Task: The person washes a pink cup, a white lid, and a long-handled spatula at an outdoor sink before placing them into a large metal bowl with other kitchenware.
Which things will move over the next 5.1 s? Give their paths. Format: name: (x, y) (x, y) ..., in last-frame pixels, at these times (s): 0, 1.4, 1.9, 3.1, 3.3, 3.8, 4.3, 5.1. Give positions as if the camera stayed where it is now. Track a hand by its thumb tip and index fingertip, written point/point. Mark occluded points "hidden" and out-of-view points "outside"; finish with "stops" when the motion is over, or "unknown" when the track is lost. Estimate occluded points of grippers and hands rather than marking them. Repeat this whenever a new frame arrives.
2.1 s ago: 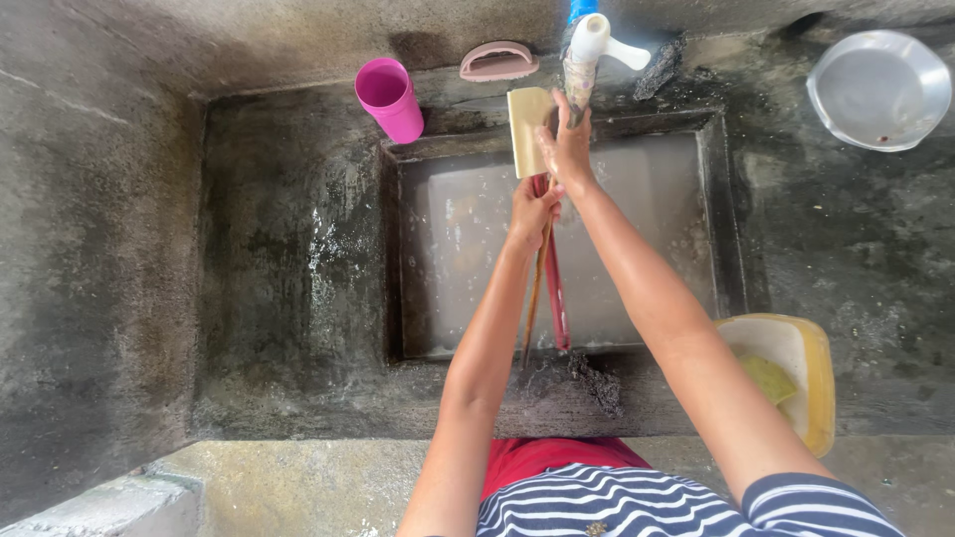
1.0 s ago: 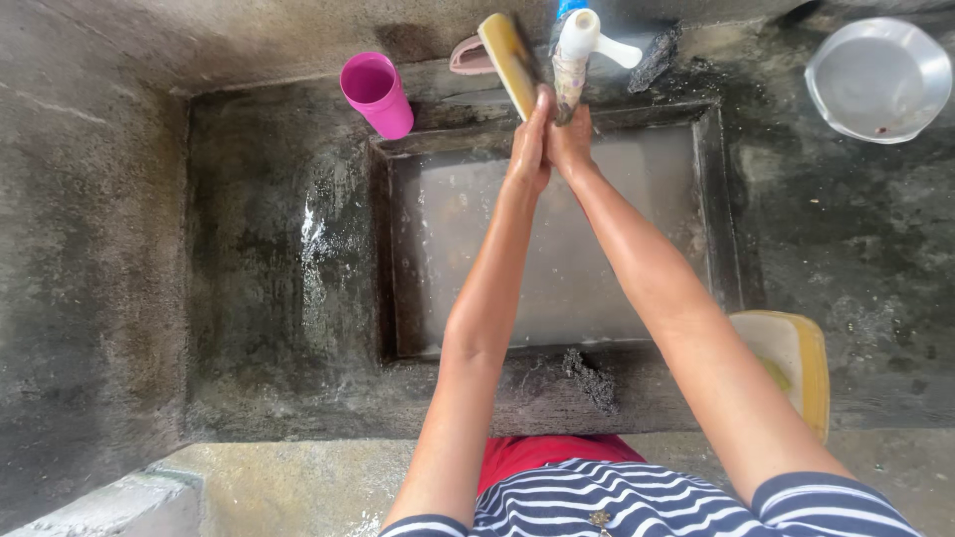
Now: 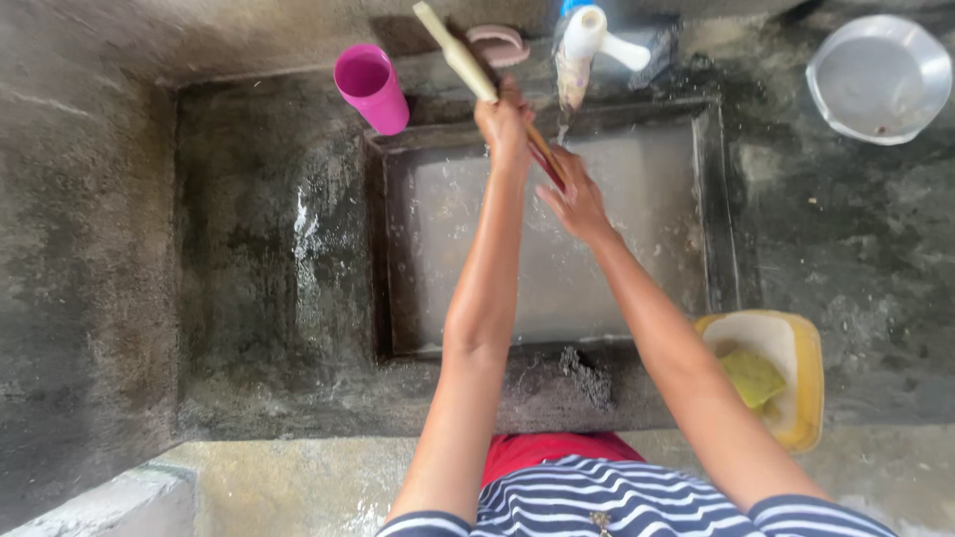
cream spatula with red handle: (497, 101) (539, 189) (548, 194) (541, 95) (525, 95) (548, 153) (535, 128) outside
wooden spoon: (525, 127) (505, 230) (520, 210) hidden hidden (570, 195) (585, 179) hidden
white tap handle: (618, 48) (618, 48) (618, 48) (618, 48) (618, 48) (618, 48) (591, 87) (823, 319)
left hand: (510, 76)/(510, 87) (526, 222)/(512, 208) (552, 230)/(531, 194) (553, 88)/(554, 75) (542, 91)/(546, 76) (569, 130)/(568, 121) (552, 95)/(565, 86) outside
right hand: (548, 196)/(560, 165) (549, 135)/(588, 87) (629, 118)/(582, 110) (552, 104)/(561, 99) (550, 105)/(548, 114) (592, 148)/(594, 142) (568, 94)/(568, 60) outside

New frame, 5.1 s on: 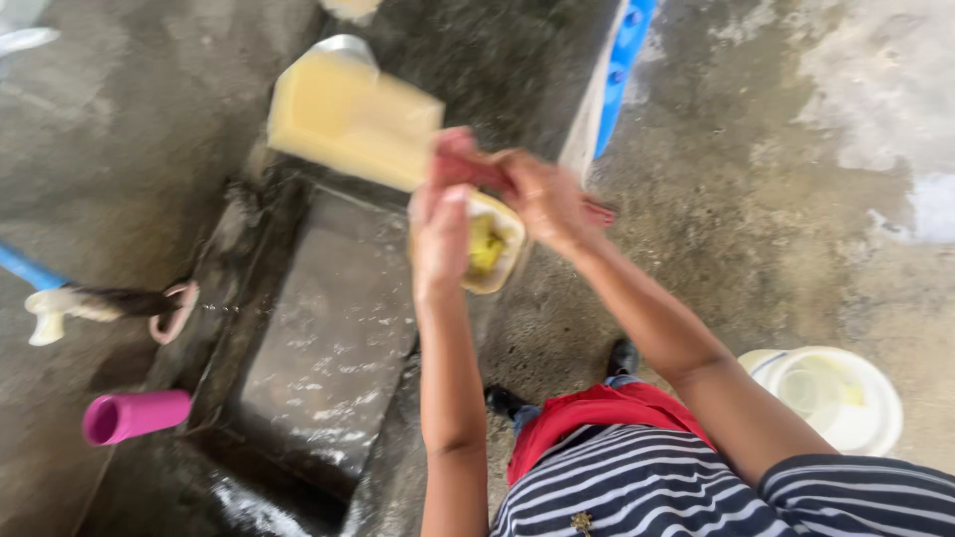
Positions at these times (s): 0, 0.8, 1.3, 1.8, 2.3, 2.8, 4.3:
cream spatula with red handle: (448, 157) outside outside outside outside outside outside
wooden spoon: hidden (779, 71) outside outside outside outside outside
left hand: (459, 201)/(452, 155) (751, 43)/(730, 27) outside outside outside outside outside
right hand: (511, 187)/(494, 170) (759, 31)/(772, 23) outside outside outside outside outside

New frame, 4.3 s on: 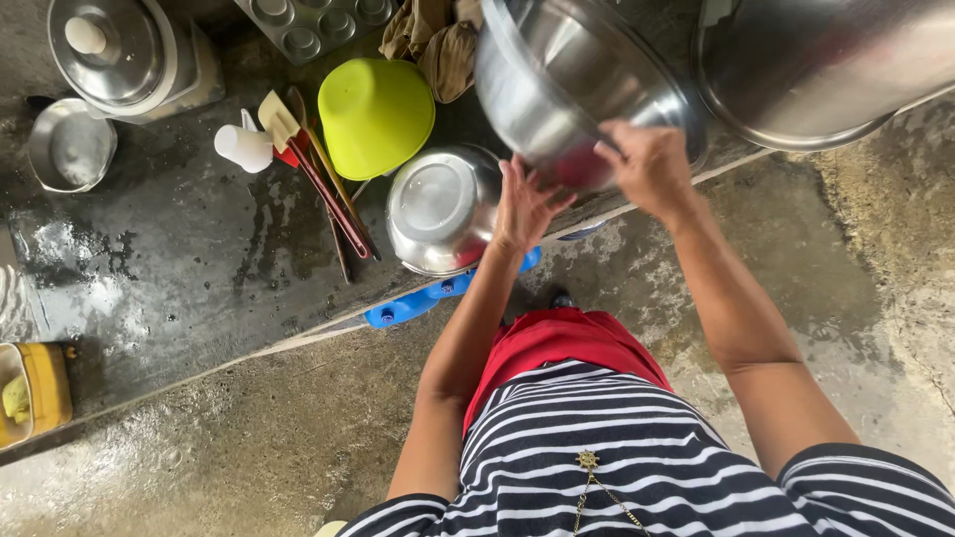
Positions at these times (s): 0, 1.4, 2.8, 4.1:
large steel bowl: (582, 82) (599, 113) stops
medium steel bowl: (445, 209) (460, 212) (597, 122) (573, 121)
lime green bowl: (375, 116) (375, 116) (375, 116) (350, 80)
small steel pot: hidden hidden (607, 106) (571, 120)
left hand: (500, 160)/(519, 150) (464, 211)/(421, 186) (517, 108)/(541, 116) (353, 130)/(342, 120)
right hand: (597, 144)/(602, 130) (524, 230)/(513, 237) (574, 156)/(583, 158) (569, 140)/(579, 152)

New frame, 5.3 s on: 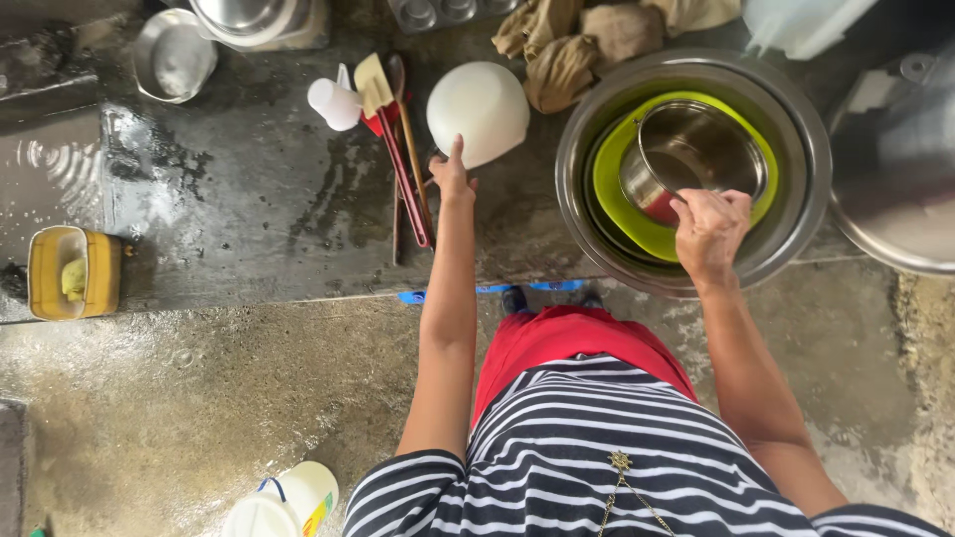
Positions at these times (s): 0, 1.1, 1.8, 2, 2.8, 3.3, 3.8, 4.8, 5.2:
cream spatula with red handle: (392, 146) (392, 146) (392, 146) (393, 136) (425, 140) (410, 161) stops
small steel pot: (692, 161) (724, 147) (677, 186) stops
white round bowl: (477, 112) (664, 177) (655, 200) stops
translucent white container: hidden (492, 120) (492, 120) (492, 120) (492, 120) (492, 120) (492, 120) (503, 119) (513, 118)
white measuring cups: (334, 101) (334, 101) (334, 101) (334, 101) (355, 101) (378, 154) (385, 165) (702, 169) (707, 178)
left hand: (461, 132)/(438, 147) (644, 232)/(646, 231) (431, 144)/(376, 126) (427, 166)/(390, 151) (371, 105)/(333, 83) (390, 159)/(355, 148) (361, 146)/(378, 151) (508, 135)/(468, 130) (525, 137)/(500, 124)
right hand: (672, 201)/(679, 198) (704, 188)/(712, 188) (490, 167)/(488, 131) (431, 163)/(440, 133) (417, 162)/(414, 114) (377, 128)/(391, 126) (367, 150)/(375, 153) (738, 157)/(739, 144) (741, 166)/(744, 153)

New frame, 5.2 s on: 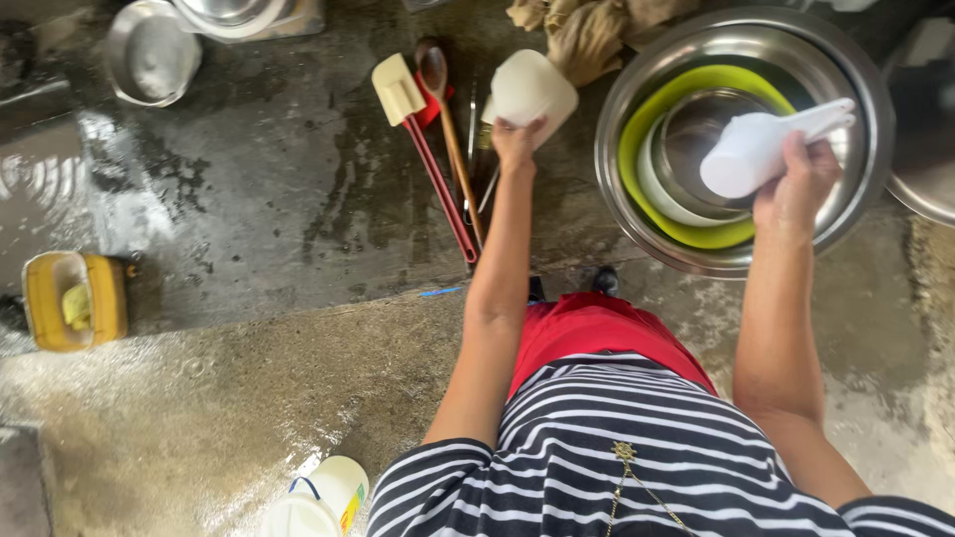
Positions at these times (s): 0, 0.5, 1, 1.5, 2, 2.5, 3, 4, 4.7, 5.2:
translucent white container: (533, 95) (742, 127) (738, 116) (727, 134) stops
white measuring cups: (758, 149) (917, 139) (783, 156) (741, 166) stops
white plastic scraper: hidden (519, 100) (519, 100) (519, 100) (519, 100) (519, 100) (532, 108) (721, 105) (879, 95) (736, 107)
metal tongs: (483, 164) (483, 164) (483, 164) (483, 164) (496, 137) (501, 182) (501, 179) (636, 147) (610, 162) (660, 160)
pastry brush and fork: hidden (489, 145) (489, 145) (489, 145) (489, 151) (489, 156) (493, 153) (648, 148) (612, 156) (658, 159)
left hand: (547, 115)/(517, 102) (707, 124)/(702, 113) (679, 107)/(687, 104) (560, 149)/(537, 125) (512, 162)/(476, 124) (503, 150)/(489, 151) (505, 152)/(491, 159) (647, 161)/(633, 154) (615, 169)/(610, 169) (667, 167)/(667, 166)
right hand: (796, 135)/(799, 120) outside (812, 139)/(818, 132) (771, 158)/(832, 127) (517, 173)/(522, 149) (522, 165)/(540, 142) (523, 162)/(527, 147) (734, 117)/(781, 108) (899, 134)/outside (696, 163)/(690, 132)

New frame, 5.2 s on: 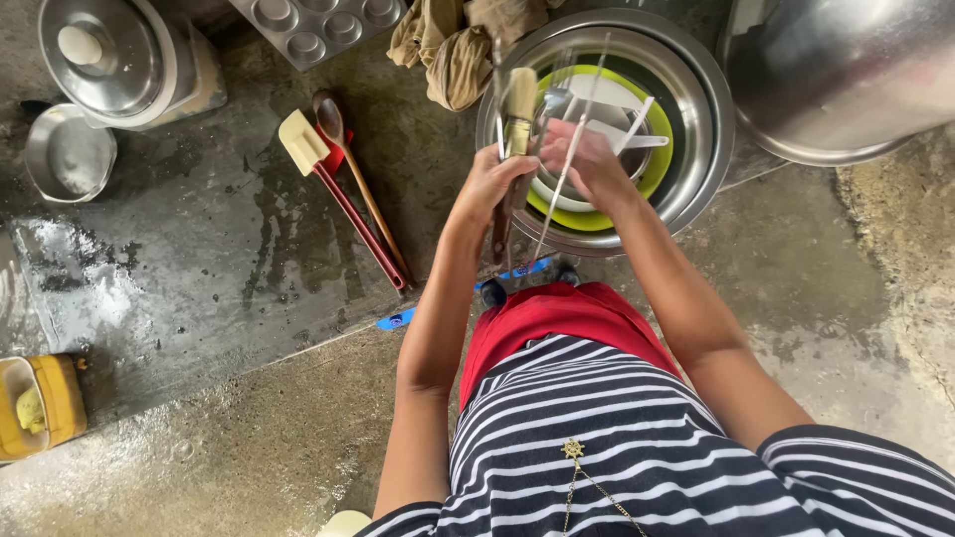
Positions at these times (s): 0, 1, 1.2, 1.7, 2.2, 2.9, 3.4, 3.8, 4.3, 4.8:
cream spatula with red handle: (342, 198) (342, 198) (342, 198) (342, 198) (342, 198) (341, 198) (379, 221) (447, 182) (512, 161) (510, 117)
wooden spoon: (361, 183) (361, 183) (361, 183) (361, 183) (361, 183) (354, 198) (389, 181) (461, 165) (520, 156) (539, 89)
metal tongs: (530, 157) (484, 137) (479, 140) (544, 99) (640, 116) (624, 124) stops
pastry brush and fork: (512, 157) (631, 151) (639, 147) (639, 171) stops
red plastic scraper: (334, 151) (334, 151) (334, 151) (334, 151) (334, 151) (334, 151) (399, 140) (696, 99) (645, 142) (645, 142)
left hand: (533, 162)/(535, 160) (469, 119)/(476, 112) (467, 122)/(474, 112) (554, 99)/(539, 79) (384, 157)/(312, 133) (347, 171)/(326, 147) (397, 201)/(375, 161) (472, 133)/(458, 75) (533, 120)/(517, 80) (536, 98)/(521, 56)
right hand: (553, 153)/(545, 126) (607, 157)/(596, 147) (622, 155)/(593, 156) (551, 176)/(578, 81) (623, 176)/(674, 109) (559, 160)/(567, 128) (411, 127)/(405, 113) (719, 79)/(730, 51) (666, 109)/(689, 74) (727, 137)/(757, 100)

